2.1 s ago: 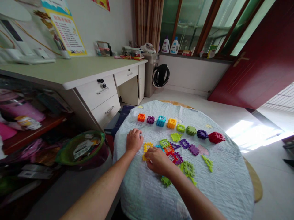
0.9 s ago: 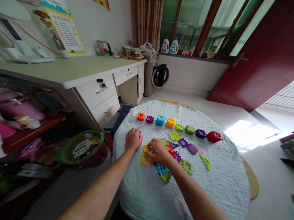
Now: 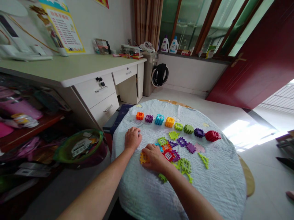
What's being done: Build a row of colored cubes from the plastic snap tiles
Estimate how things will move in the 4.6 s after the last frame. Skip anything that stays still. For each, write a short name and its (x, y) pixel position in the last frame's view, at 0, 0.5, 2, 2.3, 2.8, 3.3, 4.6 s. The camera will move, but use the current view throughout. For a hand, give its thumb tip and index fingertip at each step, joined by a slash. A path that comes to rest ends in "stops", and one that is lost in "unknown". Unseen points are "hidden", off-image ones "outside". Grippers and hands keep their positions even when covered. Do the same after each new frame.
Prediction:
yellow square tile: (144, 158) (147, 152) (171, 118) stops
green patterned square tile: (163, 141) (163, 141) (163, 141) (163, 141) (163, 141) (163, 141) (182, 149)
right hand: (143, 166)/(142, 155) (147, 158)/(145, 143) (185, 142)/(184, 137) (184, 159)/(182, 156) (186, 159)/(183, 156) (177, 149)/(174, 144) (182, 153)/(183, 146)

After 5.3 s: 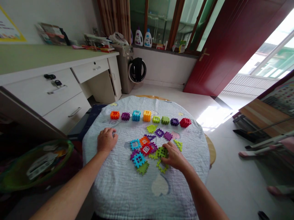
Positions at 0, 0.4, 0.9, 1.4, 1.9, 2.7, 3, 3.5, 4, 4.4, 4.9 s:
green patterned square tile: (162, 152) (168, 137) (165, 117) stops
green patterned square tile: (163, 154) (168, 138) (165, 118) hidden hidden hidden hidden hidden hidden hidden hidden
blue window tile: (139, 160) (139, 160) (139, 160) (139, 160) (139, 160) (139, 160) (139, 160) (136, 162) (155, 156) (160, 157) (160, 157)
red square tile: (146, 149) (146, 149) (146, 149) (146, 149) (146, 149) (141, 146) (139, 143) (134, 138) stops
right hand: (163, 158)/(162, 150) (168, 142)/(167, 135) (166, 122)/(165, 115) (171, 126)/(169, 120) (167, 142)/(167, 135) (142, 150)/(141, 148) (140, 142)/(141, 146) (137, 173)/(134, 156) (155, 164)/(152, 152) (154, 155)/(155, 148) (156, 141)/(153, 142)

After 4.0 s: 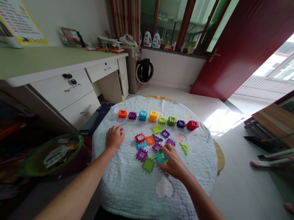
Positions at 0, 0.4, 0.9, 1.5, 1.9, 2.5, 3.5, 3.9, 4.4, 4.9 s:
solid green square tile: (148, 164) (148, 164) (148, 164) (148, 164) (148, 164) (148, 164) (142, 164) (140, 164) (157, 150) (166, 147)
purple patterned square tile: (157, 148) (157, 148) (159, 145) (159, 145) (171, 141) (168, 140) (129, 157) (131, 157) (132, 157) (133, 156)
solid purple square tile: (171, 142) (171, 142) (171, 143) (171, 143) (171, 143) (168, 142) (129, 159) (131, 159) (132, 158) (133, 157)
purple window tile: (142, 155) (142, 155) (142, 155) (142, 155) (142, 155) (142, 155) (142, 155) (142, 155) (132, 161) (133, 160)
left hand: (121, 132)/(122, 130) (121, 132)/(122, 130) (121, 132)/(122, 130) (121, 132)/(122, 130) (122, 132)/(122, 130) (122, 132)/(122, 130) (121, 132)/(122, 130) (123, 133)/(124, 130) (130, 166)/(136, 153) (131, 164)/(133, 154)
right hand: (160, 165)/(158, 153) (160, 156)/(161, 149) (161, 142)/(159, 143) (159, 149)/(160, 141) (168, 143)/(171, 138) (164, 145)/(167, 140) (128, 167)/(131, 154) (139, 170)/(139, 152) (155, 156)/(155, 143) (170, 150)/(171, 143)

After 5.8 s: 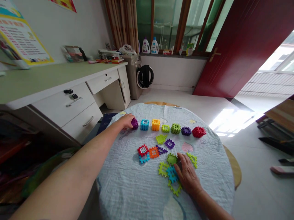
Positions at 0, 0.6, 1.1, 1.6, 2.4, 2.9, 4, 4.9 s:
solid green square tile: (172, 159) (172, 159) (172, 159) (171, 160) (177, 163) (174, 161) (175, 127) (177, 127)
left hand: (131, 127)/(134, 121) (133, 129)/(135, 124) (133, 131)/(133, 120) (129, 150)/(131, 145) stops
right hand: (175, 165)/(177, 154) (175, 165)/(176, 154) (182, 166)/(177, 154) (176, 166)/(172, 161) (183, 159)/(180, 161) (178, 166)/(176, 157) (177, 130)/(176, 123) (163, 141)/(160, 139)

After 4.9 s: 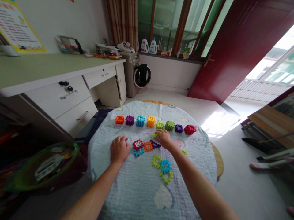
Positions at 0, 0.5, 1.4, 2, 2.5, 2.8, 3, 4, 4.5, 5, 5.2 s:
blue window tile: (165, 166) (165, 166) (165, 166) (167, 167) (176, 170) stops
solid lime square tile: (155, 135) (166, 146) (163, 147) (165, 149) (164, 150) (163, 151) (157, 160) (160, 124) stops
lime cutout square tile: (157, 161) (157, 161) (157, 161) (157, 161) (157, 161) (157, 161) (157, 163) (160, 126) (160, 125) hidden hidden
right hand: (157, 137)/(154, 135) (170, 149)/(167, 140) (164, 152)/(162, 144) (166, 171)/(165, 164) (165, 154)/(165, 148) (162, 156)/(163, 146) (157, 167)/(157, 159) (162, 128)/(161, 121) (161, 126)/(161, 119) (178, 154)/(177, 156) (179, 161)/(178, 163)

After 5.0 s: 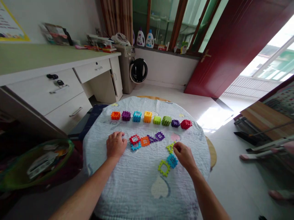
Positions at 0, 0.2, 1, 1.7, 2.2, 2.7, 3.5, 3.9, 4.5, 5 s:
lime square tile with round hole: (164, 168) (164, 168) (164, 168) (162, 149) (157, 118) stops
lime triangle tile: (179, 147) (179, 147) (179, 147) (179, 147) (179, 147) (179, 147) (179, 146) (182, 144) (176, 144) (170, 146)
right hand: (174, 147)/(174, 150) (175, 154)/(174, 156) (175, 163)/(175, 155) (162, 154)/(159, 145) (158, 120)/(157, 116) (157, 120)/(157, 115) (183, 150)/(178, 144) (180, 145)/(183, 142) (176, 147)/(176, 141) (171, 149)/(169, 143)

